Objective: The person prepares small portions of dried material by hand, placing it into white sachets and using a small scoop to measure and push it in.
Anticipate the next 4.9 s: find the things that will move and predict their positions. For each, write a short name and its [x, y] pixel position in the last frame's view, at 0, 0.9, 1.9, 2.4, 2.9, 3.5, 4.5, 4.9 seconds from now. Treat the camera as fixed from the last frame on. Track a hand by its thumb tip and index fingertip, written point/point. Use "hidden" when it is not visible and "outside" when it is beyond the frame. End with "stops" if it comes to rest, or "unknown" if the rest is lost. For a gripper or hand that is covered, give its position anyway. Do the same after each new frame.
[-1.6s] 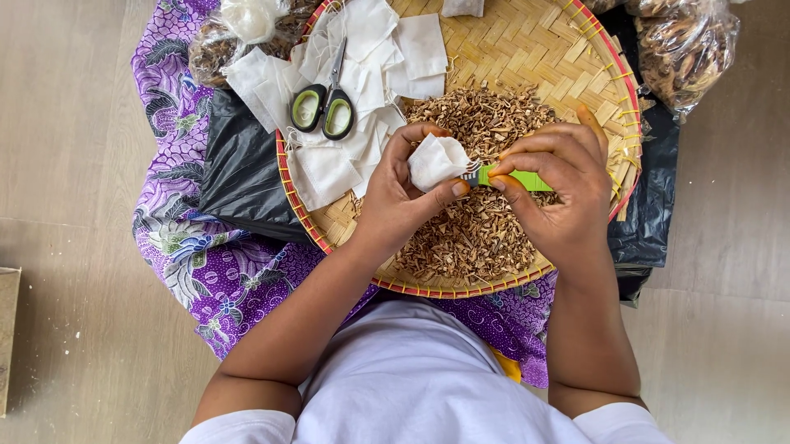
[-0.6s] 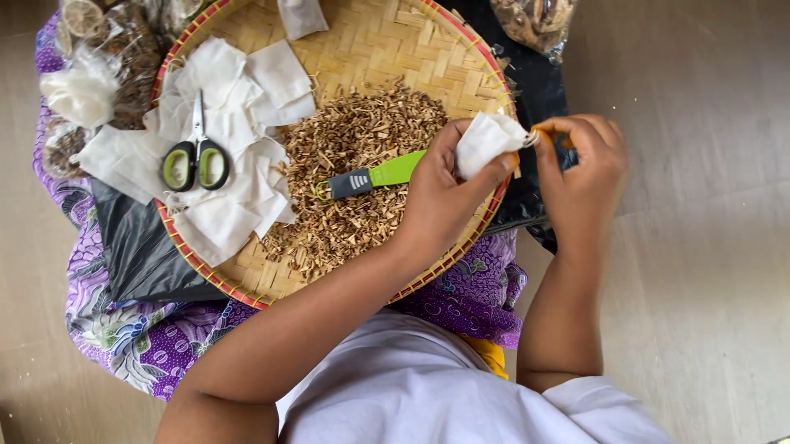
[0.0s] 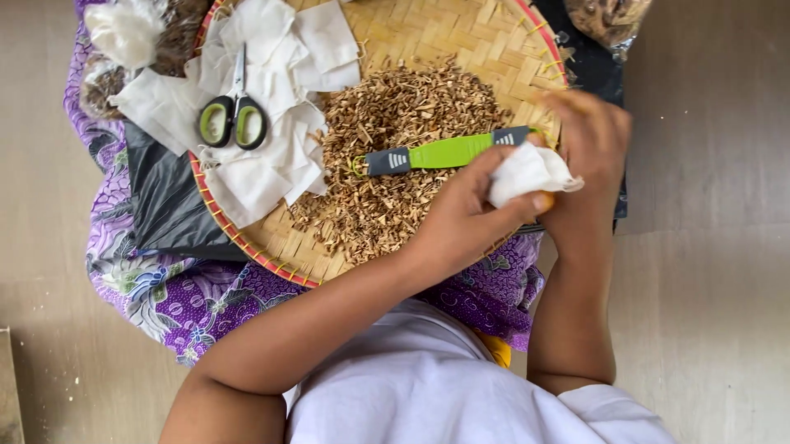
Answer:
white drawstring sachet: [528, 175] [389, 129] [410, 146] [424, 156] [437, 161] [440, 165] [433, 156] [448, 166]
green and grey measuring scoop: [449, 152] [554, 126] [556, 148] [579, 147] [598, 152] [610, 154] [541, 150] [505, 156]
left hand: [545, 200]/[540, 158] [402, 148]/[386, 113] [423, 162]/[413, 130] [434, 175]/[431, 137] [427, 171]/[439, 134] [425, 165]/[443, 133] [413, 155]/[431, 126] [431, 163]/[454, 129]
right hand: [532, 130]/[539, 98] [511, 131]/[514, 98] [533, 161]/[523, 128] [529, 154]/[530, 125] [531, 136]/[524, 133] [546, 136]/[536, 137] [495, 152]/[498, 122] [458, 171]/[467, 156]

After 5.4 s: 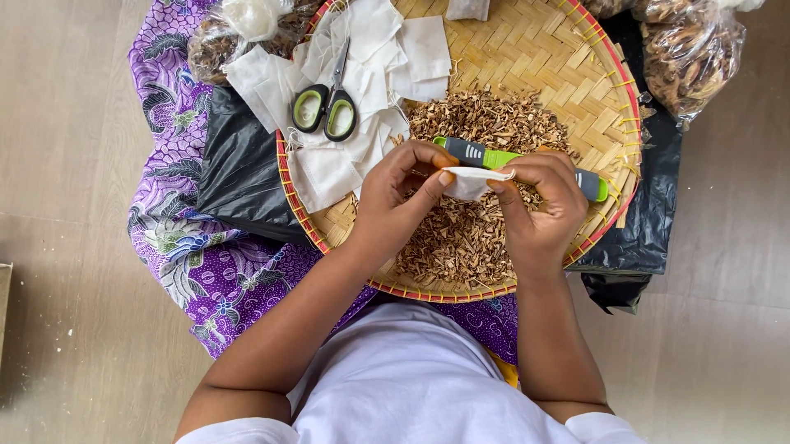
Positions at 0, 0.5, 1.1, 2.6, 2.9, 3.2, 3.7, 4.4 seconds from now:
white drawstring sachet: [470, 183] [462, 189] [459, 197] [436, 177] [437, 177] [437, 176] [443, 177] [451, 184]
green and grey measuring scoop: [518, 166] [518, 166] [518, 166] [519, 185] stops
left hand: [448, 174]/[446, 167] [457, 182]/[459, 177] [465, 192]/[463, 183] [436, 171]/[435, 165] [435, 171]/[434, 163] [435, 167]/[433, 162] [448, 170]/[447, 163] [458, 181]/[462, 158]
right hand: [496, 172]/[502, 172] [485, 177]/[491, 168] [482, 184]/[490, 173] [460, 171]/[474, 158] [461, 175]/[469, 158] [463, 172]/[467, 156] [485, 182]/[498, 153] [488, 186]/[492, 183]

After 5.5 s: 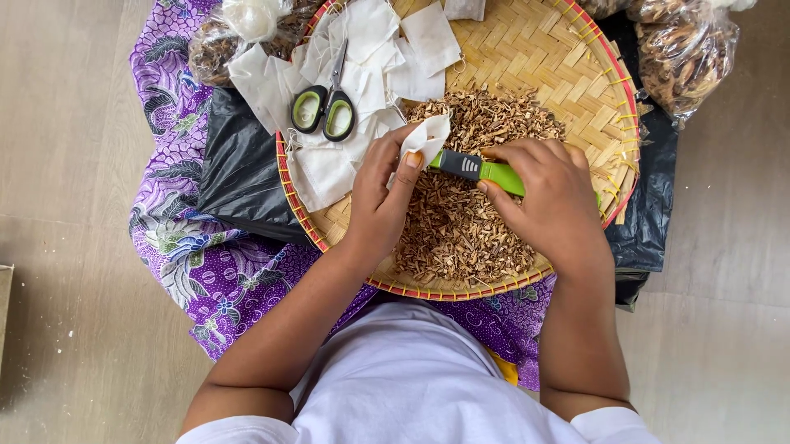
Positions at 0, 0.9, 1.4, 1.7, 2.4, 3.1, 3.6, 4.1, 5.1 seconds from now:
white drawstring sachet: [425, 141] [424, 141] [426, 141] [425, 141] [446, 159] stops
green and grey measuring scoop: [512, 179] [562, 116] [556, 133] [546, 142] [581, 157] [607, 157] [620, 155] [623, 160] [521, 170]
left hand: [414, 151]/[426, 121] [415, 154]/[426, 129] [415, 155]/[426, 130] [417, 155]/[426, 130] [432, 173]/[445, 137] [447, 174]/[448, 143] [450, 175]/[450, 145] [453, 178]/[448, 145] [446, 173]/[446, 144]
right hand: [481, 184]/[493, 154] [510, 109]/[511, 94] [506, 149]/[499, 130] [504, 161]/[498, 133] [552, 165]/[553, 138] [529, 148]/[532, 143] [549, 133]/[547, 149] [552, 142]/[549, 155] [488, 174]/[492, 146]

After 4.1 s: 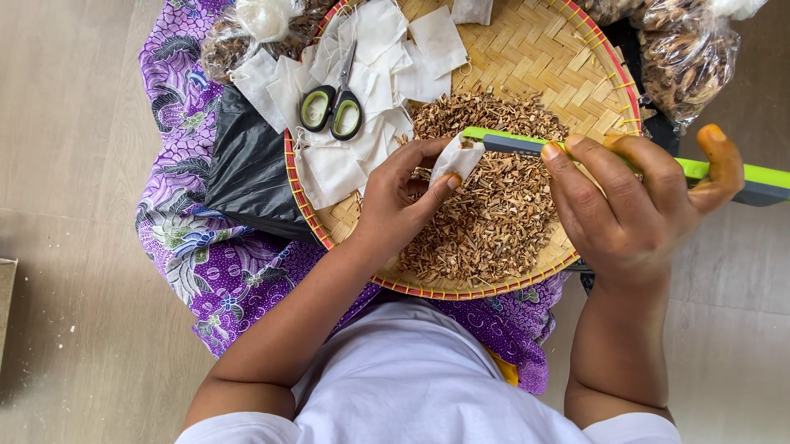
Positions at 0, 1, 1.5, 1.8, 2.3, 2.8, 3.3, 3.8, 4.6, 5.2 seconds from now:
white drawstring sachet: [454, 163] [454, 160] [453, 173] [459, 168] [454, 180] [452, 187] [464, 182] [465, 179] [450, 191] [442, 199]
green and grey measuring scoop: [626, 160] [525, 171] [517, 169] stops
left hand: [457, 177]/[453, 145] [451, 172]/[451, 143] [454, 177]/[460, 157] [458, 175]/[466, 153] [476, 190]/[475, 146] [453, 170]/[472, 167] [458, 177]/[461, 157] [452, 170]/[448, 164] [459, 179]/[460, 170] [466, 184]/[465, 175]
right hand: [556, 143]/[553, 155] [492, 174]/[496, 147] [504, 178]/[470, 165] [503, 173]/[496, 149] [479, 178]/[486, 177] [495, 176]/[494, 174] [475, 180]/[486, 173] [484, 178]/[492, 177] [479, 181]/[483, 174] [474, 183]/[479, 179]

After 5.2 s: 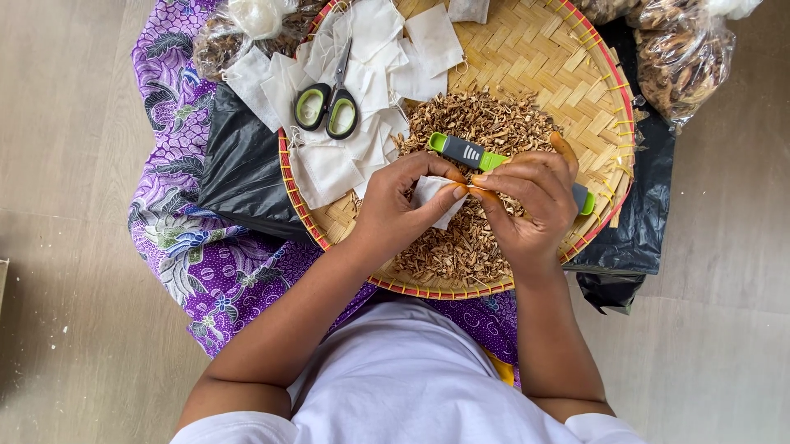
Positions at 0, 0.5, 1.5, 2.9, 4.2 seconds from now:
white drawstring sachet: [438, 200] [433, 202] [473, 196] [472, 191] [478, 186]
left hand: [463, 184]/[461, 175] [453, 189]/[454, 181] [496, 166]/[501, 161] [491, 174]/[489, 167] [488, 176]/[487, 166]
right hand: [470, 183]/[475, 180] [491, 190]/[495, 183] [516, 173]/[516, 164] [495, 164]/[501, 169] [498, 173]/[506, 179]

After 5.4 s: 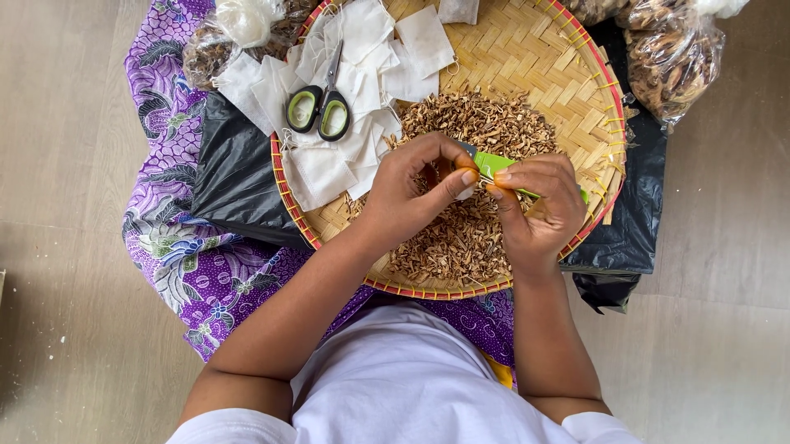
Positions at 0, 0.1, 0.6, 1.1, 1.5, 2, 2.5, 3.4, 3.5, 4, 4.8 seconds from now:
white drawstring sachet: [463, 189] [463, 187] [461, 187] [464, 189] [452, 178] [462, 186] [461, 185] [459, 183] [456, 182] [446, 182] [460, 184]
left hand: [474, 170]/[473, 165] [468, 162]/[472, 161] [482, 181]/[484, 167] [472, 175]/[473, 172] [447, 163]/[441, 161] [472, 169]/[470, 166] [477, 177]/[480, 174] [467, 163]/[461, 163] [462, 160]/[457, 161] [461, 175]/[455, 176] [466, 166]/[463, 161]
right hand: [491, 182]/[500, 184] [494, 180]/[503, 183] [490, 180]/[498, 182] [501, 174]/[505, 173] [494, 185]/[500, 185] [517, 189]/[501, 180] [506, 172]/[510, 169] [478, 176]/[485, 171] [486, 174]/[494, 173] [474, 181]/[483, 181] [489, 169]/[497, 164]

